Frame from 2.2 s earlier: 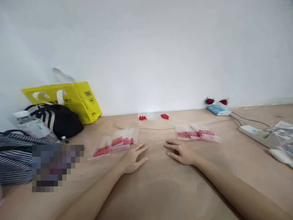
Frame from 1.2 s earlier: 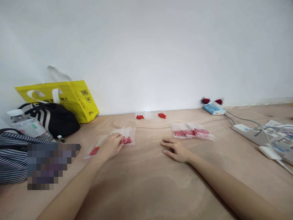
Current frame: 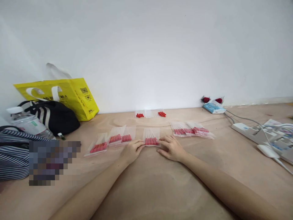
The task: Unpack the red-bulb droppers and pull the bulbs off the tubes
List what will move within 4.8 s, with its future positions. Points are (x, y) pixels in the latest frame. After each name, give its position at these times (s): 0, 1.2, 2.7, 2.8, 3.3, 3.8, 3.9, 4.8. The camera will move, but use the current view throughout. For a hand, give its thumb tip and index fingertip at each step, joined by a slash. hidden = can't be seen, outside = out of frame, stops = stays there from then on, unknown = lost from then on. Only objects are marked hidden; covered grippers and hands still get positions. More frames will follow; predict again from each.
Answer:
left hand: (144, 146)/(146, 145) (150, 147)/(153, 148) (152, 143)/(152, 146) (151, 143)/(152, 146) (151, 144)/(151, 147) (151, 144)/(152, 148) (151, 144)/(152, 147) (149, 146)/(152, 141)
right hand: (159, 151)/(155, 143) (152, 147)/(154, 149) (153, 145)/(152, 146) (153, 145)/(152, 146) (153, 143)/(153, 146) (154, 143)/(153, 146) (153, 143)/(153, 146) (164, 142)/(161, 143)

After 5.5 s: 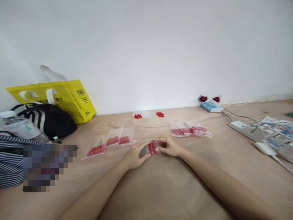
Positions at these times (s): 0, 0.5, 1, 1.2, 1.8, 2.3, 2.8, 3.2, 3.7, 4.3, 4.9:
red-bulb dropper: hidden hidden hidden hidden (161, 142) (171, 129) (163, 134) (142, 125) stops
red-bulb dropper: hidden hidden hidden hidden (162, 140) (173, 129) (165, 136) (160, 135) (151, 132) stops
red-bulb dropper: hidden hidden hidden hidden (164, 140) (173, 130) (169, 134) (166, 136) stops
pair of red-bulb droppers: hidden hidden hidden hidden hidden (149, 151) (149, 151) (149, 151) (149, 151) (154, 151) (167, 134)
left hand: (149, 155)/(151, 143) (149, 152)/(149, 143) (149, 153)/(149, 144) (149, 153)/(149, 144) (146, 152)/(147, 144) (144, 154)/(145, 146) stops
right hand: (156, 150)/(152, 146) (155, 153)/(152, 146) (156, 154)/(155, 148) (156, 155)/(155, 148) (161, 145)/(161, 141) (172, 132)/(169, 130) (163, 140)/(162, 138) (163, 142)/(164, 138) (152, 155)/(150, 151) (156, 156)/(156, 153) (169, 137)/(169, 134)

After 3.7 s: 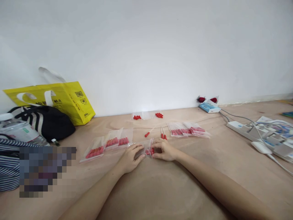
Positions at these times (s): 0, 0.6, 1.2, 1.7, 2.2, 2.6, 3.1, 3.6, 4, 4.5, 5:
clear zip bag: (145, 148) (144, 149) (144, 148) (143, 151) (143, 151) (143, 151) (143, 151) (143, 151) (144, 152) (143, 160) (104, 139)
red-bulb dropper: (149, 133) (149, 133) (149, 133) (141, 122) (145, 127) (149, 131) (156, 135) (159, 136) stops
red-bulb dropper: (162, 134) (162, 134) (162, 134) (162, 134) (162, 134) (149, 134) (158, 135) (161, 135) stops
pair of red-bulb droppers: (149, 152) (154, 152) (167, 135) (166, 132) (164, 136) stops
left hand: (144, 155)/(146, 148) (144, 156)/(146, 149) (144, 155)/(145, 147) (143, 123)/(143, 120) unknown
right hand: (152, 156)/(149, 152) (155, 157)/(155, 154) (169, 138)/(168, 134) (166, 133)/(165, 130) (159, 140)/(162, 137) (162, 140)/(162, 136) (164, 139)/(162, 137) (165, 140)/(164, 136) (156, 155)/(152, 149) (159, 166)/(154, 160) (159, 157)/(155, 152)

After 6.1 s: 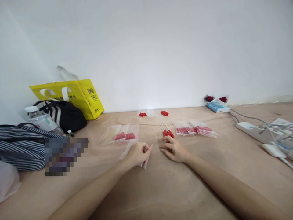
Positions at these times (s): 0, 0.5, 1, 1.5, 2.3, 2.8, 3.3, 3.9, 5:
clear zip bag: (137, 155) (144, 147) (144, 147) (144, 146) (145, 145) (144, 145) (147, 149) stops
bunch of red-bulb droppers: hidden hidden hidden hidden hidden hidden hidden (152, 147) (167, 144)
left hand: (150, 150)/(148, 155) (159, 156)/(155, 156) (154, 151)/(155, 155) (154, 151)/(155, 153) (155, 150)/(155, 154) (150, 146)/(151, 151) (144, 153)/(148, 144) (146, 152)/(148, 147) (144, 153)/(146, 148)
right hand: (163, 151)/(161, 149) (163, 151)/(159, 149) (163, 151)/(160, 152) (159, 149)/(159, 152) (160, 149)/(160, 153) (159, 151)/(158, 154) (158, 151)/(156, 150) (152, 154)/(154, 148) (167, 148)/(165, 145)

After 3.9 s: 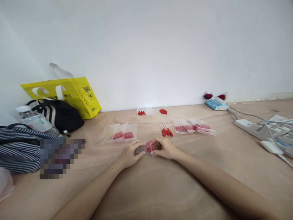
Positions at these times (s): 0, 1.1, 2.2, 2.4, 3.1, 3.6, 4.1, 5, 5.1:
clear zip bag: (146, 148) (145, 149) (145, 148) (145, 148) (145, 153) (145, 154) (145, 154) (141, 152) (140, 151)
bunch of red-bulb droppers: (151, 147) (166, 143) (159, 132) stops
pair of red-bulb droppers: hidden (147, 146) (147, 146) (147, 146) (147, 146) (149, 154) (157, 150) (172, 130) (172, 131)
left hand: (144, 152)/(147, 147) (142, 153)/(144, 148) (143, 152)/(144, 147) (142, 152)/(144, 147) (143, 152)/(147, 148) (143, 154)/(146, 148) (143, 153)/(146, 147) (152, 162)/(157, 151) (152, 162)/(158, 153)
right hand: (151, 154)/(152, 148) (166, 147)/(164, 144) (155, 135)/(156, 134) (158, 132)/(158, 131) (154, 152)/(154, 148) (152, 160)/(154, 153) (159, 155)/(160, 152) (174, 132)/(170, 130) (174, 133)/(170, 131)

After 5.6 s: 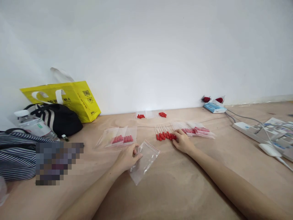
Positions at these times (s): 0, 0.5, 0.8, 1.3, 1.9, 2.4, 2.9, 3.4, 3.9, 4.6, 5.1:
clear zip bag: (144, 162) (104, 134) (102, 139) (103, 142) stops
clear zip bag: (119, 136) (119, 136) (119, 136) (118, 136) (125, 140) (144, 151) (145, 151) (145, 148) (145, 148) (148, 151) (150, 153)
left hand: (140, 154)/(139, 148) (102, 133)/(98, 132) (105, 137)/(100, 135) (115, 146)/(118, 142) (132, 143)/(132, 146) (155, 152)/(151, 159) (155, 151)/(153, 158) (154, 159)/(152, 162) (152, 156)/(151, 162) (149, 153)/(148, 151) (144, 158)/(144, 155)
right hand: (175, 140)/(170, 136) (174, 141)/(170, 137) (174, 141)/(171, 136) (174, 140)/(171, 136) (172, 143)/(168, 141) (161, 155)/(156, 153) (158, 156)/(155, 155) (159, 154)/(159, 158) (157, 157)/(156, 160) (159, 160)/(160, 159) (158, 159)/(156, 150)

